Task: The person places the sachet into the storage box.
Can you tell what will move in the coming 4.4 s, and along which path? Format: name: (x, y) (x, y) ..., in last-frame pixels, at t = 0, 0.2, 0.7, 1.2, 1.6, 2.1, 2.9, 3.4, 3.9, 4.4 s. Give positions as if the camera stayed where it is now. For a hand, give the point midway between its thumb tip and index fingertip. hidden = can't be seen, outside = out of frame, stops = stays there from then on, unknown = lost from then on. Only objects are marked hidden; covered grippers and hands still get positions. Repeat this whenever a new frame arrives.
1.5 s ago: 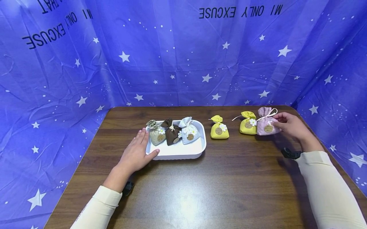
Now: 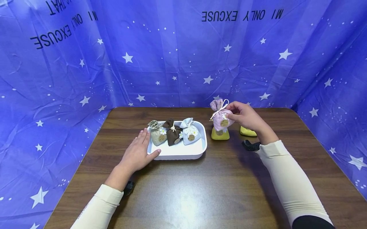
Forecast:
pink fabric sachet: (221, 118) (216, 118) (199, 121) (184, 124) (176, 127) (166, 137) (158, 143) stops
right hand: (226, 114) (221, 113) (204, 117) (189, 119) (179, 123) (170, 132) (162, 139) (169, 130) (201, 121) (234, 117)

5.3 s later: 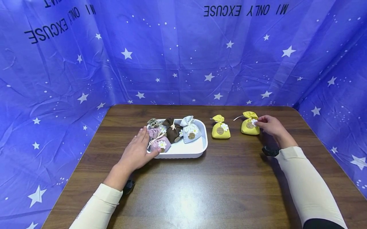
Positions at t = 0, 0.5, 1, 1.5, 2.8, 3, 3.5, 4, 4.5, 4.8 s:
yellow fabric sachet: (250, 125) (250, 125) (250, 125) (250, 125) (240, 120) (236, 119) (224, 120) (209, 121) (197, 124) (190, 128)
right hand: (257, 122) (255, 123) (255, 124) (255, 123) (246, 118) (241, 117) (229, 117) (213, 118) (202, 120) (194, 123)

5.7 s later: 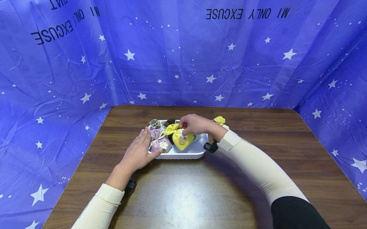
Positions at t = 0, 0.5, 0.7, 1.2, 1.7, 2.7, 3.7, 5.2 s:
yellow fabric sachet: (220, 122) (220, 122) (220, 122) (220, 122) (220, 122) (220, 122) (223, 130) (223, 130)
right hand: (182, 133) (180, 136) (180, 138) (185, 134) (209, 122) (227, 127) (225, 129) (224, 128)

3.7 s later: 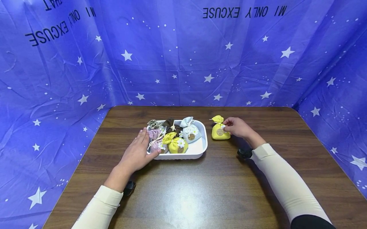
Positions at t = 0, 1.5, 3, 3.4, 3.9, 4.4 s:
yellow fabric sachet: (220, 130) (220, 130) (201, 126) (194, 132) (190, 139) (190, 142)
right hand: (224, 128) (223, 128) (205, 123) (198, 128) (194, 134) (194, 139)

